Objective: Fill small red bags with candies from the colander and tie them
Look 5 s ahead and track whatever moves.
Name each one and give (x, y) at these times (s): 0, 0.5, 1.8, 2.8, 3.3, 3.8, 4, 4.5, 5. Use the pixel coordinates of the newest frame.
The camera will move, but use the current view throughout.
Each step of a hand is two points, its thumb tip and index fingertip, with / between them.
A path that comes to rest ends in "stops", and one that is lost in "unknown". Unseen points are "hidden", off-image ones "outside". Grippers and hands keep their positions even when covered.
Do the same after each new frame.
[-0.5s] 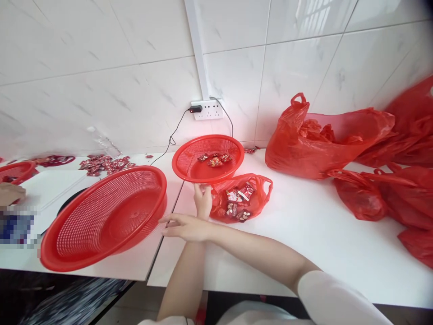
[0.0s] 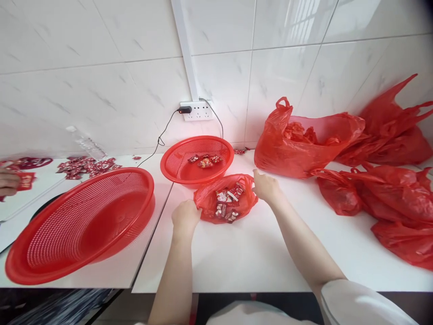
small red plastic bag: (227, 200) (236, 185) (236, 203) (241, 200) (241, 204) (239, 195) (241, 197) (244, 188) (253, 192)
left hand: (201, 209)/(197, 210) (189, 159)/(185, 146) (225, 165)/(236, 160) (234, 172)/(239, 183) (230, 168)/(233, 182) (223, 168)/(228, 181) (224, 167)/(228, 181) (222, 165)/(223, 180) (227, 177)/(231, 184)
right hand: (254, 187)/(255, 174) (289, 149)/(294, 133) (260, 188)/(258, 188) (249, 164)/(250, 170) (256, 161)/(256, 168) (262, 160)/(264, 169) (263, 157)/(264, 168) (277, 151)/(281, 164) (289, 153)/(295, 162)

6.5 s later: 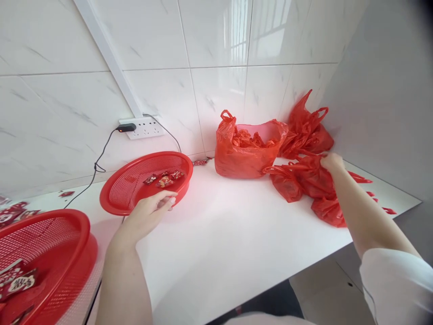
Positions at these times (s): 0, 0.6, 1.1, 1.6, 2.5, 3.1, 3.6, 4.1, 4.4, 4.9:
small red plastic bag: hidden hidden (186, 176) (185, 192) (180, 196) (184, 212) (194, 211) (200, 217) (197, 228) (200, 226)
left hand: (176, 199)/(177, 198) (180, 207)/(185, 201) (194, 207)/(185, 173) (190, 207)/(186, 195) (192, 195)/(189, 185) (189, 195)/(190, 204) (168, 203)/(168, 194) (194, 227)/(193, 224) (190, 248)/(195, 230) (186, 236)/(191, 228)
right hand: (316, 146)/(315, 151) (247, 135)/(246, 137) (216, 164)/(213, 168) (224, 161)/(225, 161) (194, 194)/(190, 201) (214, 181)/(212, 183) (218, 211)/(210, 202) (232, 212)/(220, 203) (211, 217)/(204, 221) (222, 224)/(211, 204)

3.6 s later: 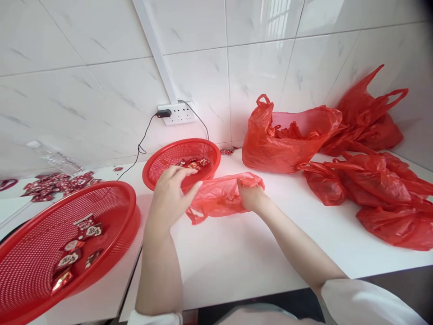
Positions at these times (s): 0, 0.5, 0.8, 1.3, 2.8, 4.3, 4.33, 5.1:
red plastic colander: (181, 162) (181, 162) (181, 162) (181, 162) (222, 151) (180, 148) (180, 148) (193, 142)
small red plastic bag: (223, 197) (229, 203) (227, 214) stops
red candy packet: hidden hidden hidden hidden (233, 175) (241, 181) (241, 181) hidden
handful of wrapped candies: hidden hidden hidden hidden (200, 177) (200, 177) (200, 177) (209, 176)
left hand: (202, 185)/(201, 177) (219, 212)/(219, 209) (215, 230)/(220, 214) (212, 219)/(217, 212) (219, 205)/(221, 196) (195, 197)/(194, 188) (195, 197)/(194, 188) (204, 199)/(203, 189)
right hand: (244, 200)/(236, 190) (258, 203)/(245, 193) (239, 205)/(231, 207) (247, 213)/(236, 192) (231, 178)/(230, 172) (237, 170)/(247, 182) (238, 170)/(249, 182) (227, 188)/(221, 178)

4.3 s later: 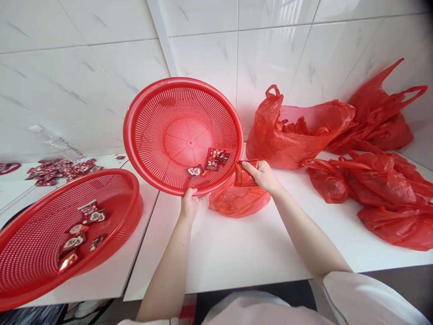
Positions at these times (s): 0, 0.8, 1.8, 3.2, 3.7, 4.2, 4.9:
red plastic colander: (184, 137) (198, 131) (208, 143) (190, 140) (206, 134) (218, 146) (189, 144)
handful of wrapped candies: (203, 168) (212, 167) (236, 177) (238, 200) hidden hidden hidden
handful of wrapped candies: (219, 156) (219, 156) (219, 156) (219, 156) (229, 159) (229, 190) (238, 185)
left hand: (198, 188)/(197, 179) (207, 190)/(206, 180) (209, 192)/(209, 185) (202, 189)/(202, 184) (209, 192)/(208, 183) (207, 192)/(213, 188) (196, 187)/(197, 183)
right hand: (243, 163)/(253, 175) (231, 180)/(225, 170) (233, 180)/(225, 177) (248, 224)/(247, 217) (235, 175)/(233, 162) (232, 204)/(221, 189) (241, 178)/(236, 178)

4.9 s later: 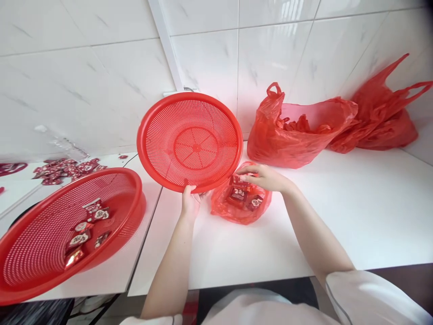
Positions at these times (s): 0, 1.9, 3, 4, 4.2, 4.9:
red plastic colander: (190, 143) (69, 257) (76, 231) stops
small red plastic bag: (241, 198) (241, 198) (241, 198) (231, 186) stops
dark red wrapped candy: hidden hidden hidden (283, 205) (283, 205) (262, 211)
right hand: (242, 176)/(237, 176) (179, 228)/(178, 233) (197, 206)/(196, 210) (271, 143)/(270, 148) (264, 150)/(263, 153) (264, 213)/(255, 213)

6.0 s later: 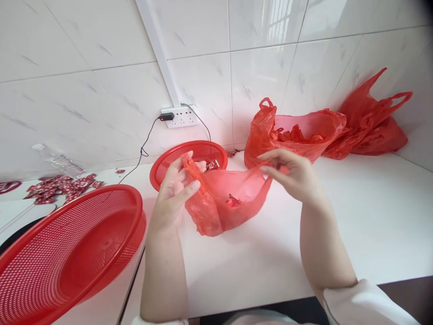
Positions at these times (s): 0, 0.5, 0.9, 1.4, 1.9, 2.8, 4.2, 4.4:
small red plastic bag: (225, 200) (247, 233) (231, 207) (225, 207) (230, 218) (236, 212) (334, 194) (364, 185)
left hand: (200, 182)/(192, 155) (250, 196)/(247, 210) (221, 174)/(237, 174) (207, 169)/(218, 168) (220, 177)/(228, 185) (213, 176)/(228, 174) (228, 190)/(230, 196) (230, 191)/(230, 196)
right hand: (265, 169)/(263, 162) (242, 195)/(224, 185) (259, 166)/(255, 167) (247, 193)/(247, 192) (233, 206)/(220, 184) (256, 167)/(258, 180) (391, 164)/(389, 170) (384, 149)/(392, 142)

